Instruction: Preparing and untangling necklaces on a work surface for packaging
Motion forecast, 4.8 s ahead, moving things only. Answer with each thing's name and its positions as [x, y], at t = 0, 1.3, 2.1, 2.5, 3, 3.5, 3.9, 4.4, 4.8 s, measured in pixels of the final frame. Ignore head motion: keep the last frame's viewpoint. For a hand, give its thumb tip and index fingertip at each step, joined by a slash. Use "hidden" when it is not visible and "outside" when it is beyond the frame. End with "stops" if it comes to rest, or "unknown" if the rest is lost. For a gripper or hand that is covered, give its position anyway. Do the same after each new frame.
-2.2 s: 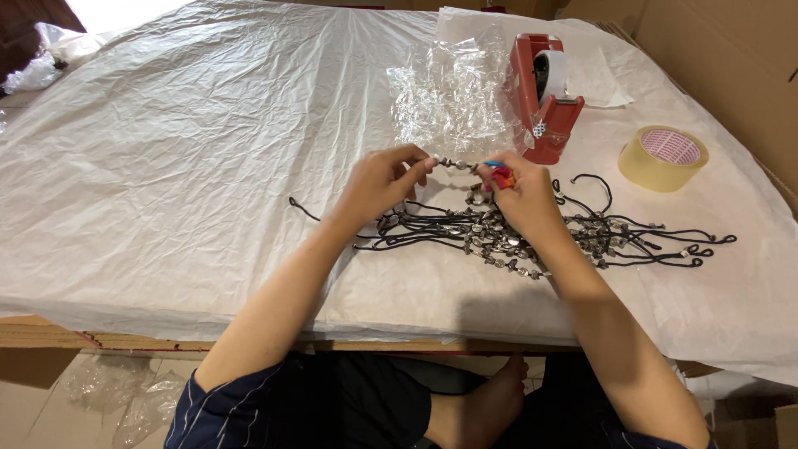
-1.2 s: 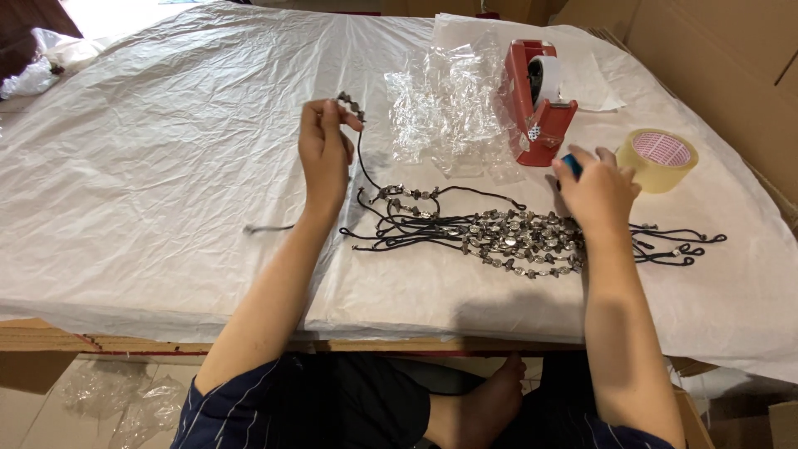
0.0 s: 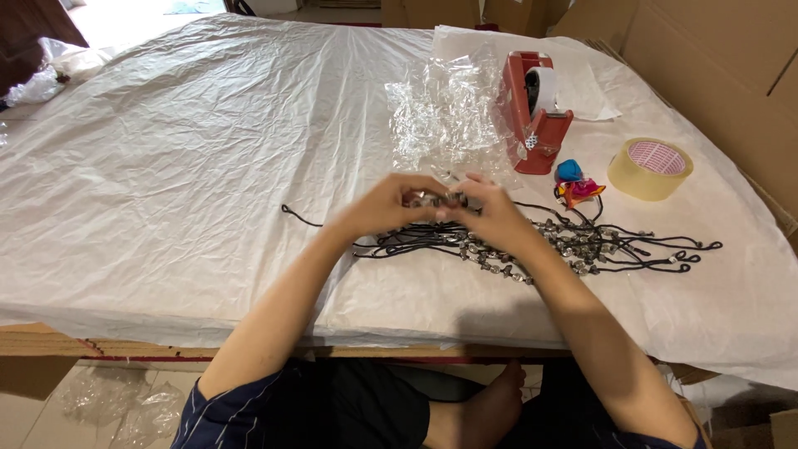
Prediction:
black cord necklace with silver beads: [431, 200] [379, 180] [383, 175] [418, 182] [419, 185] [424, 186] [436, 194] stops
left hand: [443, 215]/[450, 197] [284, 114]/[283, 100] [289, 126]/[285, 86] [370, 146]/[365, 108] [397, 144]/[393, 126] [422, 162]/[414, 157] [448, 179]/[443, 166] [439, 172]/[442, 160] [434, 167]/[437, 157]
right hand: [446, 216]/[445, 198] [493, 188]/[494, 150] [533, 147]/[517, 128] [491, 141]/[478, 125] [445, 151]/[444, 144] [437, 166]/[437, 160] [442, 169]/[444, 157] [444, 175]/[450, 153] [455, 168]/[447, 157]

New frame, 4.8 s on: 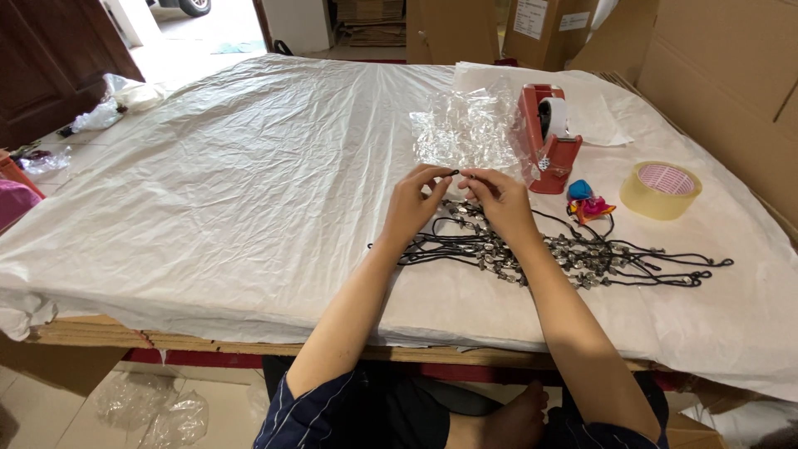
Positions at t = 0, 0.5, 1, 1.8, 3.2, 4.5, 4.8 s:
right hand: [470, 181]/[462, 171] [459, 189]/[460, 179] [463, 187]/[462, 176] [458, 189]/[458, 176] [456, 191]/[461, 179] [458, 188]/[462, 185] [461, 185]/[466, 180]

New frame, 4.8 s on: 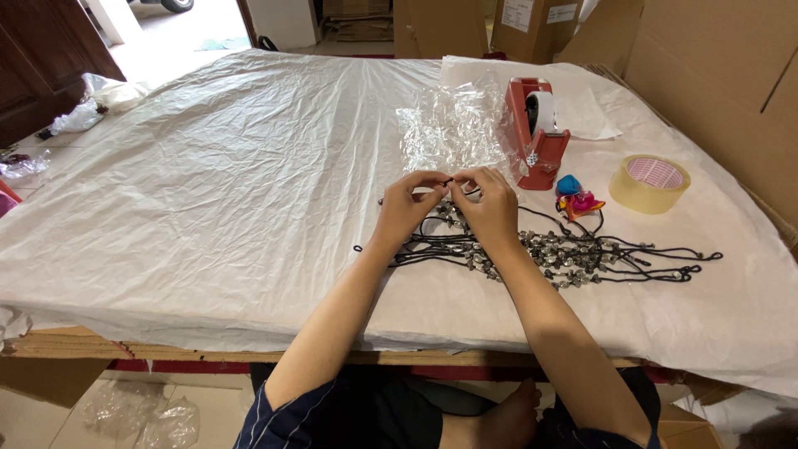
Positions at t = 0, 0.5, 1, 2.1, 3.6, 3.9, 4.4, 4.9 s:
black cord necklace with silver beads: [445, 207] [445, 207] [446, 207] [439, 207] [449, 205] [441, 205] [404, 189] [313, 207]
left hand: [448, 190]/[448, 177] [445, 187]/[446, 176] [450, 181]/[450, 174] [440, 174]/[440, 171] [459, 198]/[457, 191] [446, 192]/[439, 179] [411, 162]/[398, 162] [305, 223]/[305, 209]
right hand: [448, 184]/[454, 179] [447, 185]/[450, 178] [446, 184]/[454, 176] [440, 191]/[447, 182] [517, 142]/[514, 143] [542, 146]/[539, 144] [547, 150]/[543, 148] [439, 130]/[441, 133]

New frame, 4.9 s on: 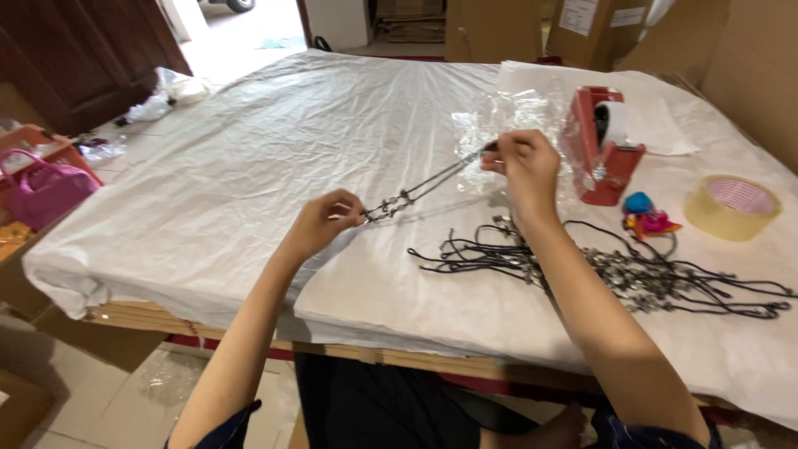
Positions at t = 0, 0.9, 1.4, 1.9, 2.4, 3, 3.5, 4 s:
black cord necklace with silver beads: [387, 207] [302, 207] [363, 201] stops
black cord necklace with silver beads: [509, 226] [509, 226] [509, 226] [509, 226] [509, 226] [509, 226] [509, 226] [531, 221]
left hand: [361, 221]/[362, 207] [315, 224]/[315, 216] [338, 220]/[341, 201] [467, 237]/[469, 232] [470, 253]/[473, 230] [464, 315]/[470, 276] [460, 242]/[459, 218] [508, 228]/[501, 222]
right hand: [506, 137]/[508, 139] [397, 153]/[407, 131] [556, 234]/[545, 225] [622, 289]/[618, 267] [622, 331]/[622, 289] [640, 386]/[624, 362] [607, 339]/[620, 266] [571, 215]/[559, 210]

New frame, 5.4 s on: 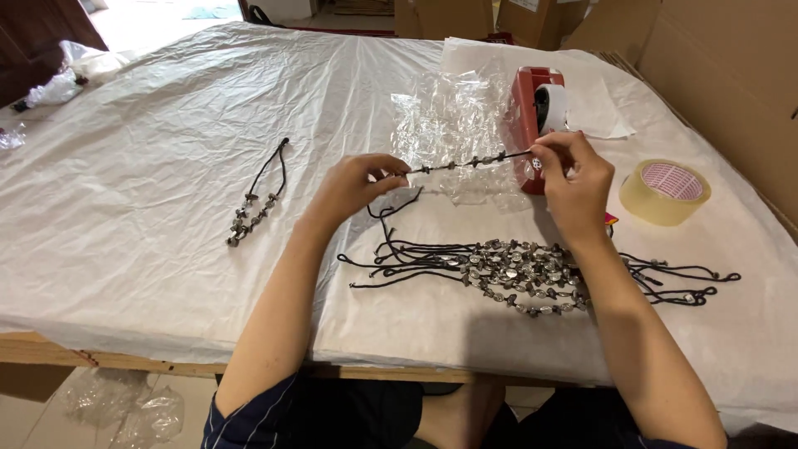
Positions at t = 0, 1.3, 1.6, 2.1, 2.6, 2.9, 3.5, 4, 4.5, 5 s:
black cord necklace with silver beads: [446, 166] [479, 193] [488, 176] [470, 227] [470, 227] [470, 226] [477, 220] [433, 219] [421, 229] [413, 232]
small multicolored cloth: [610, 221] [610, 221] [610, 221] [584, 204] [588, 155] [594, 152] [662, 145] [467, 181] [436, 195] [410, 231]
left hand: [407, 184]/[408, 172] [395, 174]/[391, 164] [372, 150]/[375, 146] [389, 157]/[396, 145] [378, 170]/[408, 147] [403, 169]/[414, 146] [362, 131]/[373, 129] [409, 151]/[416, 144] [408, 148]/[419, 143] [434, 162]/[437, 153]
right hand: [533, 143]/[538, 143] [594, 132]/[590, 134] [615, 131]/[612, 130] [563, 173]/[580, 175] [585, 159]/[601, 132] [594, 138]/[609, 127] [682, 137]/[701, 119] [469, 184]/[467, 156] [457, 203]/[448, 184] [419, 250]/[414, 218]

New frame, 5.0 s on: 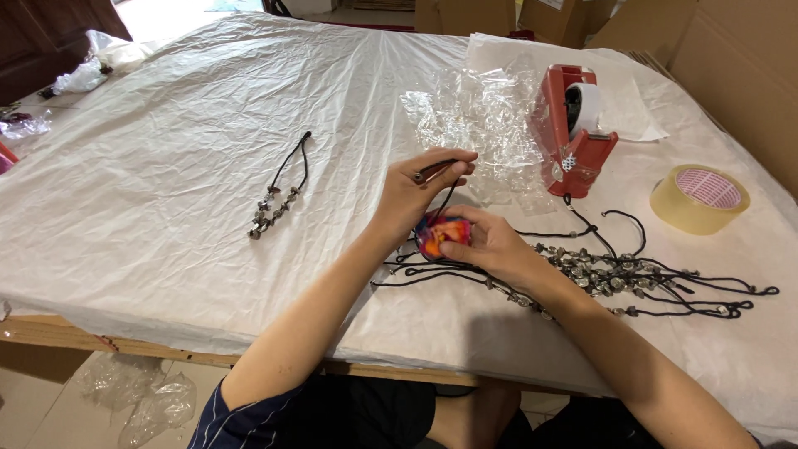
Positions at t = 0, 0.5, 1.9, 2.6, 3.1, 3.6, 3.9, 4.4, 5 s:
black cord necklace with silver beads: [439, 233] [473, 244] [459, 227] [480, 222] [483, 220] [481, 216] [466, 224] [473, 219] [478, 221]
small multicolored cloth: [445, 234] [482, 222] [477, 212] [492, 202] [497, 200] [515, 182] [513, 181] [481, 207] [488, 204]
left hand: [466, 163]/[468, 153] [443, 144]/[448, 134] [468, 170]/[467, 167] [456, 162]/[460, 161] [452, 157]/[458, 155] [419, 141]/[429, 142] [422, 144]/[434, 144] [432, 149]/[442, 151] [439, 151]/[449, 157]
right hand: [444, 252]/[439, 219] [468, 217]/[460, 233] [463, 217]/[463, 189] [479, 195]/[474, 197] [483, 192]/[476, 209] [526, 170]/[494, 163] [517, 173]/[499, 157] [490, 188]/[461, 192] [491, 188]/[468, 195]

